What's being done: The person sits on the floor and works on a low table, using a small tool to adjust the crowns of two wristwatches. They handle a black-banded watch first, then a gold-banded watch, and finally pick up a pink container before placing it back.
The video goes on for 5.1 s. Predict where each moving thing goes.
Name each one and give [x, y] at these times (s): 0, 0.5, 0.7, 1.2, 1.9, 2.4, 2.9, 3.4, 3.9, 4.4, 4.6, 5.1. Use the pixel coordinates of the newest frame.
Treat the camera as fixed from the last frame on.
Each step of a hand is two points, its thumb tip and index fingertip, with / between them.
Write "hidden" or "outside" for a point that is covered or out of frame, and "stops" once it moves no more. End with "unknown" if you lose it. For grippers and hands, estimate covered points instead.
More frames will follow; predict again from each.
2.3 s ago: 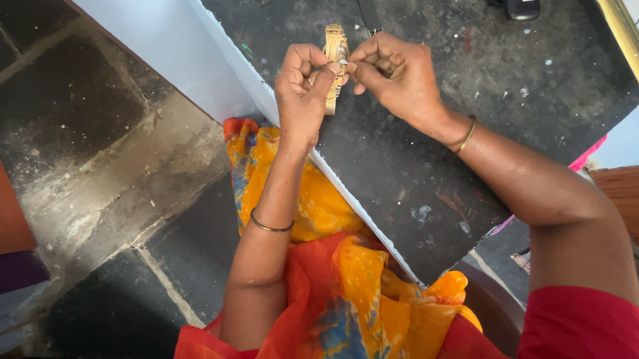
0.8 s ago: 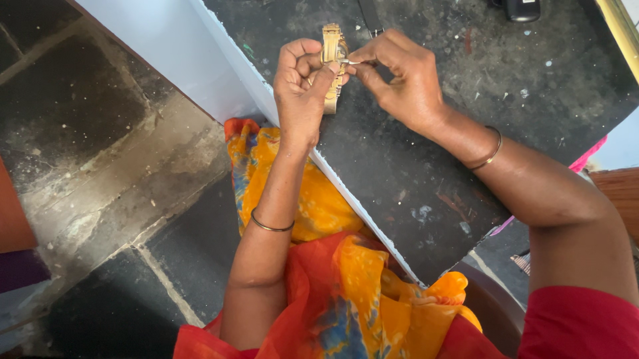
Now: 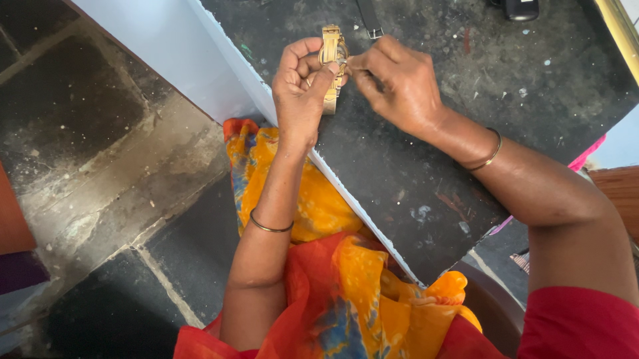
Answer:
small metal tool: [345, 62] [346, 60] [345, 61] [369, 23] [347, 64] [347, 63] [349, 63] [350, 61] [361, 51] [360, 54] stops
left hand: [334, 66]/[321, 43] [332, 66]/[320, 48] [332, 66]/[320, 48] [334, 69]/[326, 51] [336, 68]/[323, 50] [335, 68]/[322, 50] [334, 68]/[322, 50] [335, 70]/[326, 53] [335, 68]/[327, 49] [338, 69]/[329, 51] stops
right hand: [356, 70]/[356, 66] [352, 75]/[354, 69] [353, 75]/[355, 69] [378, 40]/[380, 40] [359, 77]/[357, 70] [357, 78]/[358, 72] [355, 78]/[360, 77] [361, 72]/[361, 65] [368, 57]/[365, 45] [365, 52]/[365, 46] [364, 56]/[361, 48] [362, 59]/[360, 54]

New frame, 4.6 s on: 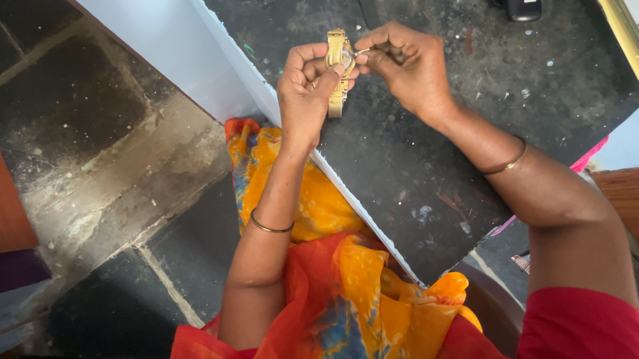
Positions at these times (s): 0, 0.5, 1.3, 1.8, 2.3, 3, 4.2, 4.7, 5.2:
small metal tool: [361, 52] [360, 55] [359, 56] [357, 57] [358, 58] [357, 60] stops
right hand: [363, 53]/[361, 45] [362, 56]/[360, 51] [365, 54]/[360, 50] [363, 59]/[361, 53] [364, 57]/[360, 52] [363, 60]/[359, 56] [359, 64]/[358, 57] stops

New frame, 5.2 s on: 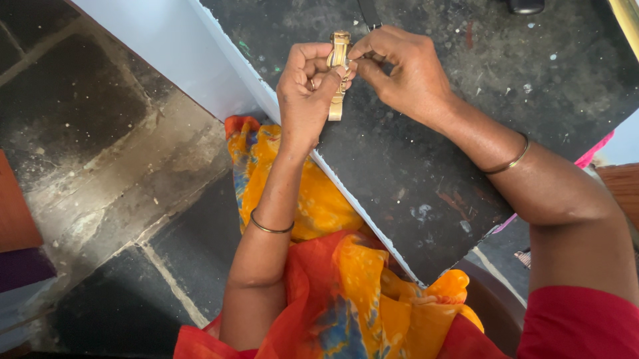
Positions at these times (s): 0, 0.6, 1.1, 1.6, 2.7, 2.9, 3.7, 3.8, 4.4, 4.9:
right hand: [356, 64]/[354, 55] [356, 66]/[353, 57] [356, 65]/[353, 57] [354, 66]/[356, 55] [365, 50]/[362, 45] [364, 52]/[357, 48] [364, 58]/[356, 54] [363, 60]/[355, 55] stops

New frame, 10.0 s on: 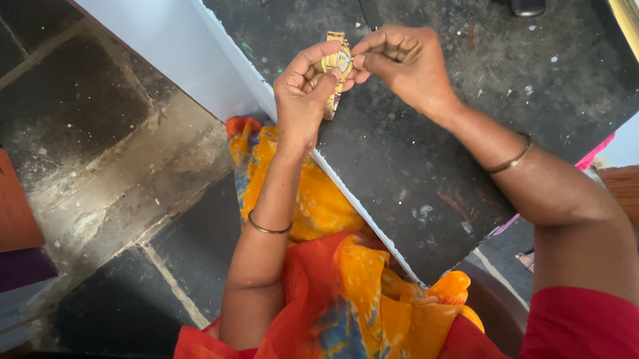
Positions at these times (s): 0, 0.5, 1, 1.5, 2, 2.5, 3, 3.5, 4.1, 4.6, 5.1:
right hand: [362, 56]/[355, 51] [361, 60]/[355, 56] [362, 57]/[355, 54] [360, 59]/[357, 53] [359, 61]/[355, 55] [360, 62]/[356, 57] [361, 62]/[357, 55] [363, 60]/[360, 57] [364, 57]/[361, 57] [373, 47]/[372, 40] [367, 56]/[361, 48]

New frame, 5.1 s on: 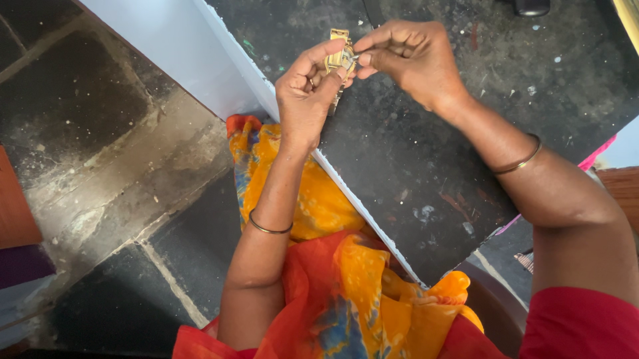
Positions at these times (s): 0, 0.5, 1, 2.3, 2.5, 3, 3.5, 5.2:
small metal tool: [356, 55] [355, 59] [354, 60] [353, 61] [353, 60] [351, 59] [359, 26] hidden
left hand: [342, 69]/[339, 42] [340, 69]/[336, 40] [340, 68]/[336, 39] [339, 70]/[337, 40] [339, 70]/[337, 40] [338, 70]/[336, 39] [334, 68]/[329, 39] outside
right hand: [365, 53]/[359, 45] [364, 58]/[357, 52] [364, 58]/[357, 53] [363, 58]/[357, 55] [363, 57]/[357, 54] [361, 57]/[354, 52] [374, 26]/[368, 21] outside

